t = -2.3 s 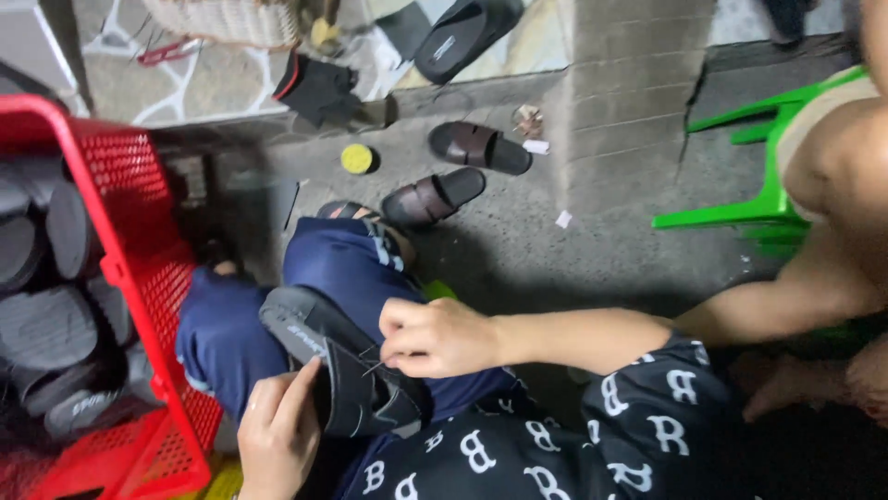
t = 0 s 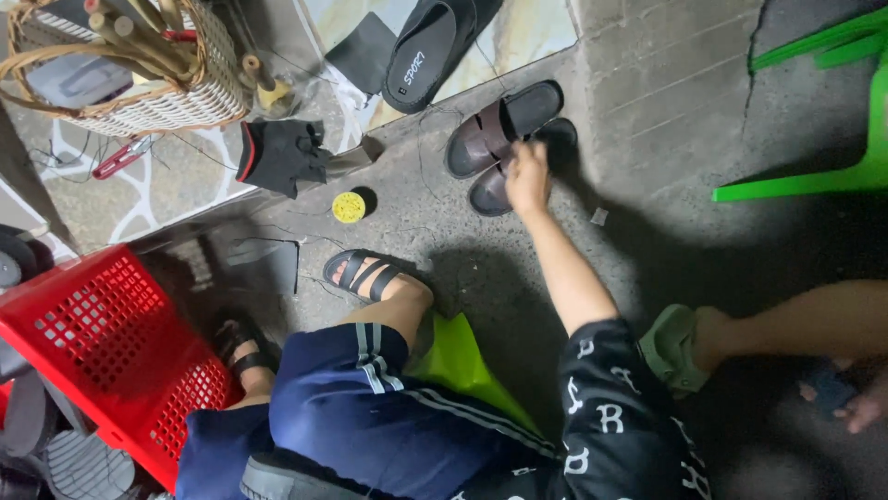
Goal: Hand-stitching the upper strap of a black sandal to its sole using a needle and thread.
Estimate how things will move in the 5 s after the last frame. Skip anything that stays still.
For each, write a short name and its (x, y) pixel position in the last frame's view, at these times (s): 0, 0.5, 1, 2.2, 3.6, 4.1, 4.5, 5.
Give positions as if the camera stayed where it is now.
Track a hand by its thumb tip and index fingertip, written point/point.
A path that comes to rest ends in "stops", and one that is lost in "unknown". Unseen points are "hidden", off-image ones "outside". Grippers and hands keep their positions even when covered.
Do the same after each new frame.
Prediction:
wooden-handled stitching awl: hidden (492, 310) hidden outside outside outside outside outside
brown leather slide sandal: (523, 168) (522, 187) stops
right hand: (514, 165)/(513, 153) (477, 313)/(477, 293) (458, 442)/(437, 426) outside outside outside outside outside

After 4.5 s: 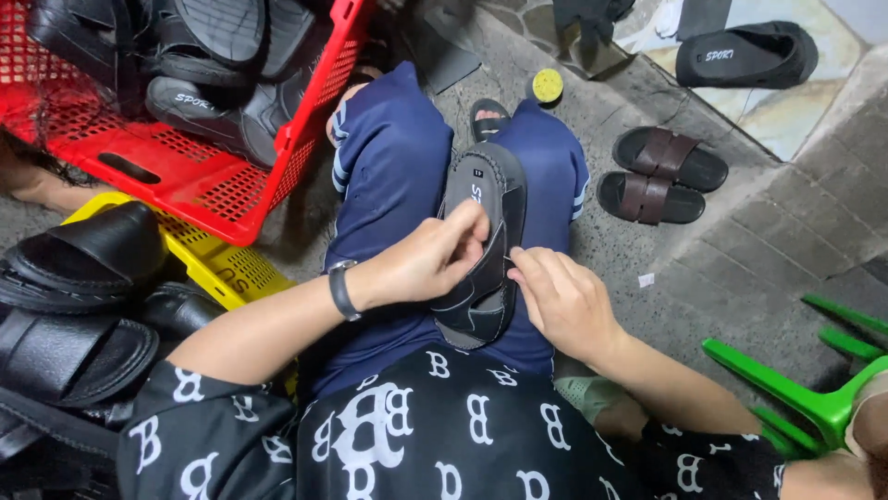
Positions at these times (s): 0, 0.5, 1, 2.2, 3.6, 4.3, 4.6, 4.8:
black SPORT sandal: (479, 247) (479, 246) (471, 245) (484, 235) (504, 232) (509, 229) (492, 220) (482, 224)
wooden-handled stitching awl: (509, 258) (488, 314) (845, 291) (536, 248) hidden (545, 258) stops
left hand: (475, 265)/(481, 244) (444, 243)/(481, 230) (302, 125)/(310, 125) (494, 282)/(479, 252) (504, 314)/(525, 260) (483, 356)/(529, 266) (497, 304)/(495, 247) (477, 270)/(480, 269)
right hand: (516, 273)/(508, 250) (517, 311)/(497, 310) (766, 333)/(776, 315) (549, 255)/(511, 237) (574, 277)/(566, 266) (544, 267)/(530, 247) (534, 268)/(527, 247) (527, 266)/(519, 246)

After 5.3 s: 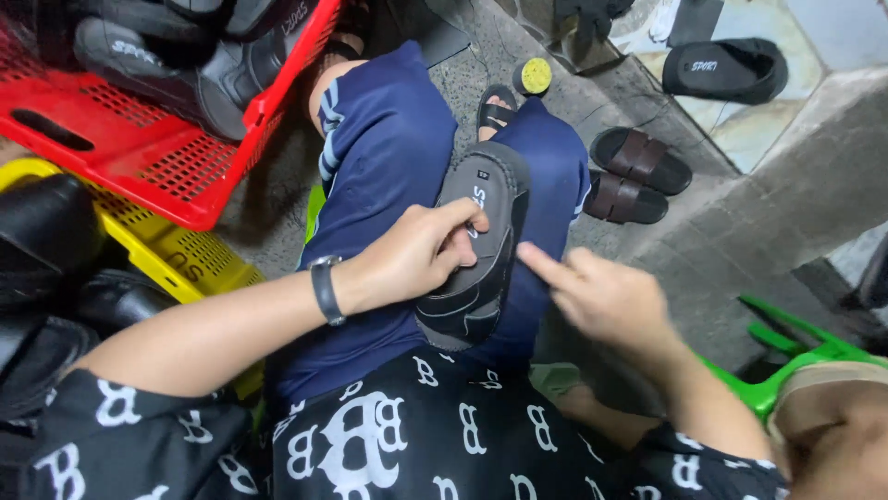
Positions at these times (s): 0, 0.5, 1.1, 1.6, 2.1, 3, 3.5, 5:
black SPORT sandal: (475, 247) (492, 249) (497, 252) (501, 253) (493, 251) (497, 251) (492, 252) (481, 255)
wooden-handled stitching awl: (559, 283) (573, 294) (533, 273) (617, 317) (595, 297) (559, 263) (498, 255) (506, 257)
left hand: (471, 260)/(481, 234) (457, 242)/(483, 231) (458, 252)/(484, 244) (454, 250)/(475, 246) (391, 157)/(375, 161) (504, 311)/(488, 261) (505, 296)/(505, 257) (462, 259)/(453, 209)
right hand: (567, 278)/(535, 244) (539, 293)/(539, 295) (538, 273)/(542, 268) (576, 311)/(576, 313) (704, 184)/(698, 164) (552, 269)/(519, 250) (516, 268)/(506, 249) (521, 271)/(506, 251)

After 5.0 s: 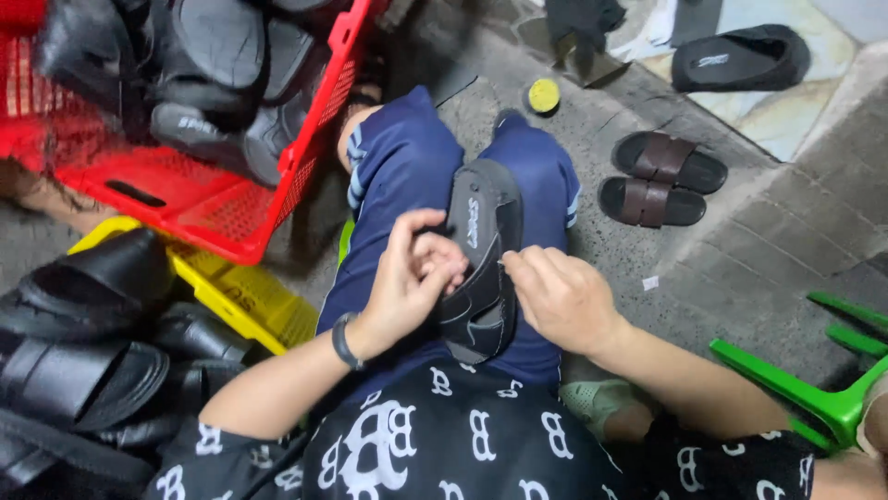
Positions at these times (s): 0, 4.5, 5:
wooden-handled stitching awl: (502, 261) hidden (525, 242)
right hand: (518, 272)/(501, 255) (504, 234)/(499, 215) (507, 235)/(501, 214)

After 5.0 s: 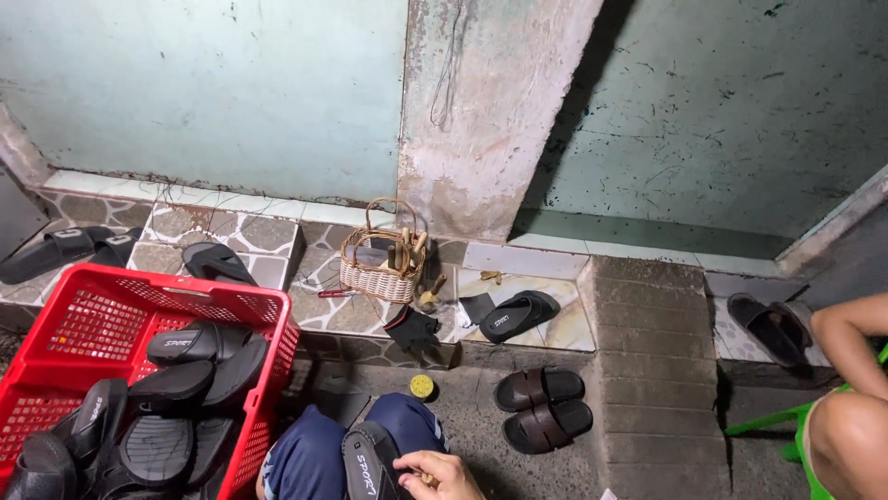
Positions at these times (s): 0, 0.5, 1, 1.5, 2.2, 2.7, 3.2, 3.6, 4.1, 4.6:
black SPORT sandal: hidden (384, 490) (377, 485) (368, 476) (378, 479) (370, 478) (376, 465) (390, 449) (428, 457) (419, 455)
wooden-handled stitching awl: (423, 478) (419, 475) (414, 471) (409, 467) (414, 454) hidden hidden hidden hidden hidden
right hand: (406, 479)/(396, 465) (417, 482)/(410, 479) (415, 484)/(403, 469) (398, 451)/(374, 451) (421, 458)/(392, 459) (416, 481)/(400, 473) (437, 478)/(427, 468) (475, 474)/(464, 457) (481, 464)/(473, 465) (457, 476)/(450, 468)

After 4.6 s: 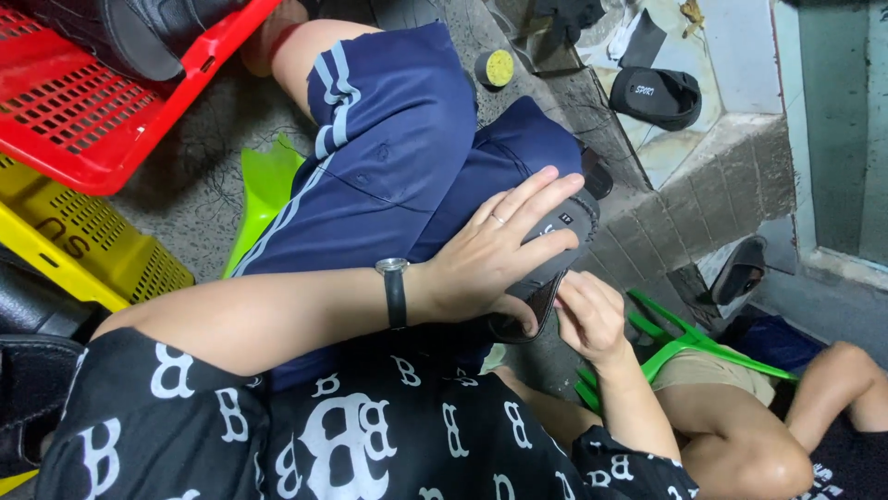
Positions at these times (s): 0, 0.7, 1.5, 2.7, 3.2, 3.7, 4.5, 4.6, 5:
black SPORT sandal: (548, 261) (497, 248) (484, 247) (496, 255) (487, 253) (501, 254) (492, 255) (489, 255) (481, 253)
wooden-handled stitching awl: hidden (524, 265) hidden (530, 280) (742, 242) (550, 291) (509, 255) (503, 254) (511, 258)
left hand: (540, 340)/(564, 249) (500, 273)/(482, 268) (474, 242)/(498, 224) (470, 255)/(494, 244) (307, 98)/(355, 67) (543, 252)/(519, 281) (518, 281)/(517, 232) (518, 282)/(516, 231) (504, 251)/(518, 252)
right hand: (557, 301)/(556, 286) (526, 280)/(529, 260) (570, 313)/(536, 297) (542, 282)/(532, 262) (723, 225)/(729, 217) (564, 251)/(534, 232) (533, 282)/(515, 253) (525, 276)/(511, 248) (517, 270)/(512, 249)

